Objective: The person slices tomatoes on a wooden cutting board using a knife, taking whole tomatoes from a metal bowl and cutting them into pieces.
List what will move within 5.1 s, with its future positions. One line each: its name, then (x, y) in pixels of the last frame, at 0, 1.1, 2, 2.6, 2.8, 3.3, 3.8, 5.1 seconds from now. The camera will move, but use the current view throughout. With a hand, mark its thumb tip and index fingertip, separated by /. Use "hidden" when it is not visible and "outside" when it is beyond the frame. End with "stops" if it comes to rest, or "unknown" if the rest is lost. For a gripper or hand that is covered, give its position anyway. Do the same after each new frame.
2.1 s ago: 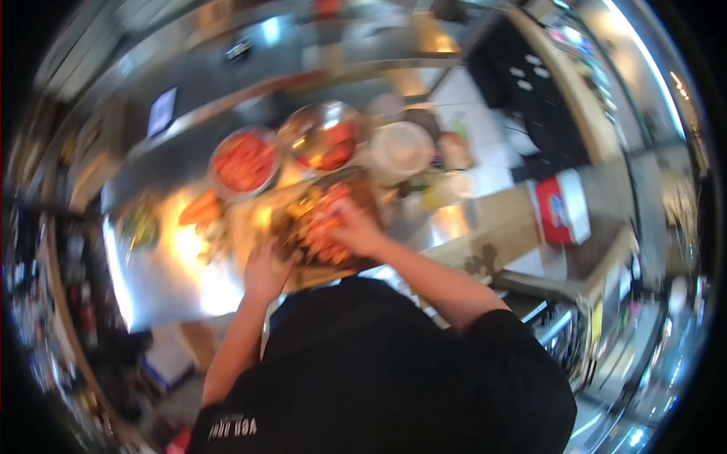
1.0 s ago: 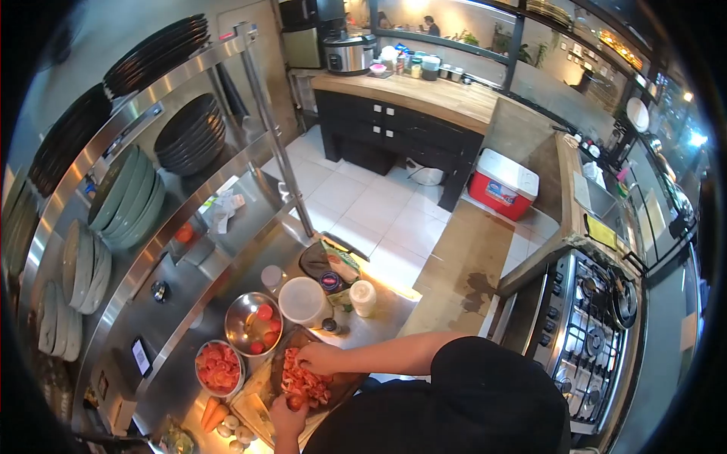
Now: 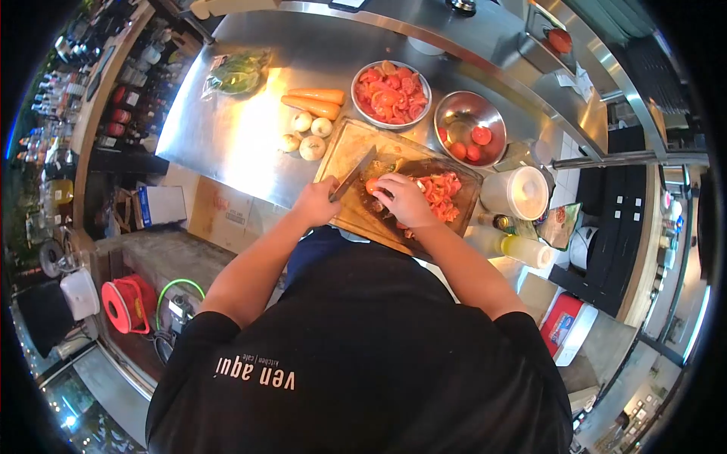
kitchen knife with black handle: (351, 177) (367, 192) (350, 190) (348, 193) (342, 195) (352, 193) (344, 216) (343, 208)
red tomato: (375, 186) (368, 188) (358, 161) stops
left hand: (336, 201)/(332, 181) (342, 218)/(340, 206) (327, 211)/(326, 204) (329, 211)/(324, 203) (321, 216)/(317, 208) (337, 210)/(334, 204) (323, 233)/(319, 225) (324, 223)/(322, 216)

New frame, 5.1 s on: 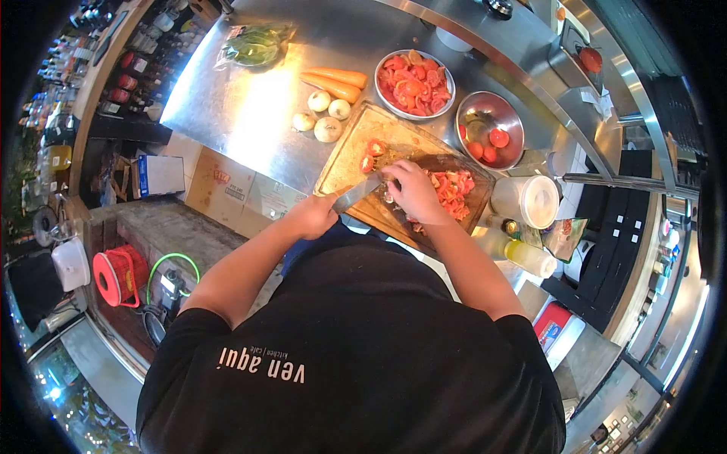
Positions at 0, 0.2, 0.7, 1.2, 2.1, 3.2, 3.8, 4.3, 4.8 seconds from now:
kitchen knife with black handle: (354, 195) (354, 189) (377, 187) (346, 201) (325, 182) (340, 179) (335, 171) (330, 177) (339, 175)
red tomato: (376, 148) (376, 148) (376, 148) (376, 148) (376, 148) (401, 158) stops
red tomato wedge: (367, 163) (367, 163) (367, 163) (367, 163) (367, 163) (362, 174) (356, 179) (359, 174) (362, 174)
left hand: (334, 208)/(332, 201) (334, 204)/(330, 197) (357, 201)/(354, 194) (318, 218)/(320, 206) (303, 202)/(300, 196) (322, 199)/(318, 193) (317, 191)/(315, 184) (311, 194)/(306, 189) (319, 195)/(315, 189)
right hand: (391, 182)/(385, 170) (401, 177)/(399, 167) (395, 179)/(399, 178) (403, 186)/(407, 182) (400, 123)/(405, 105) (364, 175)/(368, 173) (364, 177)/(360, 174) (358, 175)/(360, 170) (361, 178)/(367, 176)

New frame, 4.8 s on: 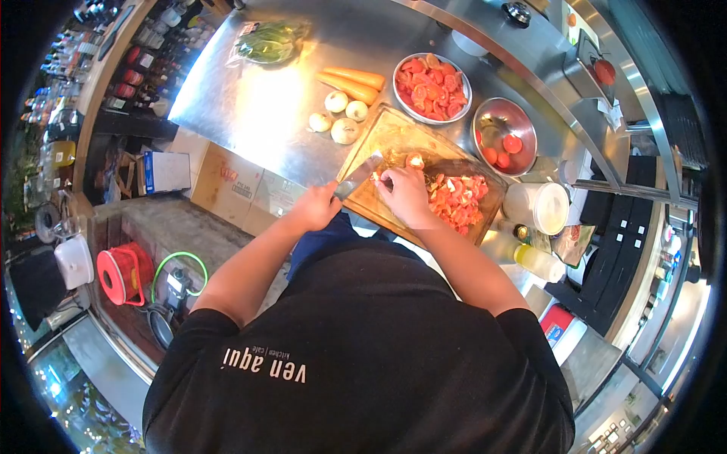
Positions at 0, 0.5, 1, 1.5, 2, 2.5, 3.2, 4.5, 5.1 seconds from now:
kitchen knife with black handle: (357, 177) (369, 180) (350, 205) (352, 204) (385, 188) (397, 193) (343, 198) (321, 193) (358, 176)
red tomato wedge: (379, 177) (381, 180) (379, 181) (397, 186) (404, 187) (414, 186) hidden (453, 105) hidden
left hand: (336, 197)/(332, 191) (350, 194)/(348, 189) (328, 224)/(323, 218) (329, 221)/(324, 217) (361, 208)/(357, 200) (369, 212)/(366, 201) (316, 227)/(321, 213) (302, 214)/(298, 206) (330, 188)/(329, 180)
right hand: (379, 181)/(384, 179) (385, 180)/(387, 180) (386, 179)/(386, 171) (405, 192)/(406, 190) (411, 197)/(412, 191) (409, 194)/(410, 192) (399, 184)/(384, 173) (454, 97)/(457, 91) (415, 171)/(411, 149)

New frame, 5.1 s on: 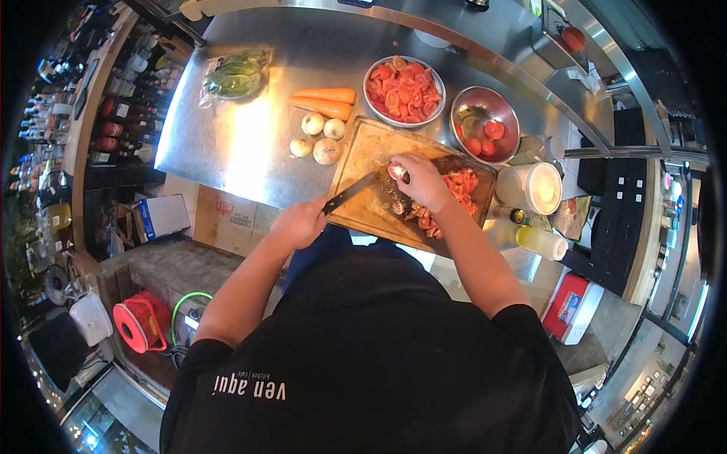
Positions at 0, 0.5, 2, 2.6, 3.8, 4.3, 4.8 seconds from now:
kitchen knife with black handle: (348, 194) (365, 189) (368, 196) (371, 210) (356, 214) (387, 200) (366, 209)
red tomato: (396, 171) (394, 182) (372, 175) stops
left hand: (323, 211)/(321, 203) (342, 201)/(341, 192) (350, 216)/(346, 210) (352, 225)/(348, 220) (333, 232)/(331, 223) (365, 211)/(365, 205) (339, 230)/(337, 221)
right hand: (402, 177)/(394, 157) (396, 190)/(388, 174) (392, 194)/(396, 189) (400, 195)/(399, 191) (410, 188)/(405, 184) (413, 173)/(406, 165) (419, 122)/(415, 109)

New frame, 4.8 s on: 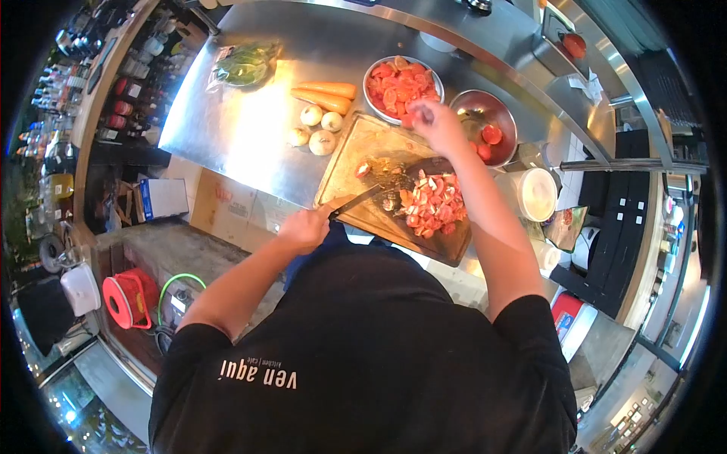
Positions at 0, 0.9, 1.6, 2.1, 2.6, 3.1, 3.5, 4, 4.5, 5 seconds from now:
kitchen knife with black handle: (354, 202) (386, 160) (383, 192) (386, 214) (328, 179) (344, 161) (343, 173) (324, 193) (330, 175) (320, 178)
left hand: (326, 221)/(325, 212) (374, 184)/(370, 175) (365, 225)/(362, 216) (368, 229)/(365, 219) (310, 203)/(309, 199) (323, 174)/(322, 172) (318, 185)/(317, 181) (296, 203)/(294, 198) (304, 189)/(303, 185) (296, 193)/(297, 186)
right hand: (412, 119)/(410, 107) (460, 210)/(459, 195) (456, 236)/(476, 209) (361, 164)/(351, 151) (357, 172)/(361, 168) (356, 169)/(361, 166) (358, 172)/(363, 173) (378, 161)/(380, 156) (381, 180)/(384, 177) (363, 179)/(363, 165)

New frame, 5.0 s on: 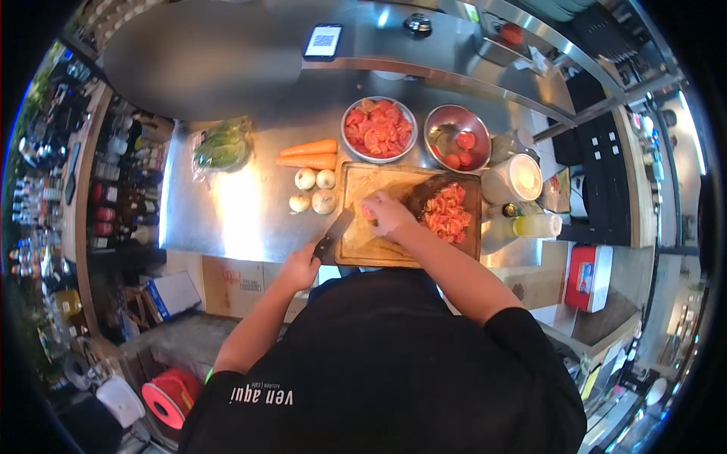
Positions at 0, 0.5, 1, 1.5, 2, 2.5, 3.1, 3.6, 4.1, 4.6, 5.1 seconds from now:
kitchen knife with black handle: (333, 234) (344, 239) (350, 238) (357, 229) (369, 223) (359, 214) (358, 228) (369, 212) (373, 224) stops
red tomato: (368, 211) (408, 125) hidden hidden hidden hidden hidden hidden hidden hidden hidden
whole red tomato: (465, 158) (465, 158) (459, 158) (388, 212) (383, 220) (384, 221) (386, 220) (381, 217) (381, 210) (380, 219) (357, 203)
left hand: (317, 255)/(315, 248) (321, 258)/(317, 254) (323, 262)/(323, 246) (340, 252)/(336, 242) (352, 250)/(348, 240) (344, 243)/(338, 231) (344, 254)/(339, 243) (354, 238)/(352, 219) (391, 218)/(386, 187) (387, 224)/(383, 203) (375, 219)/(362, 181)
right hand: (373, 222)/(369, 209) (405, 128)/(411, 112) (453, 146)/(456, 142) (385, 218)/(387, 201) (383, 221)/(385, 209) (381, 221)/(383, 208) (390, 212)/(391, 210) (388, 206)/(391, 204) (396, 209)/(395, 199) (394, 215)/(397, 210) (437, 201)/(438, 205)

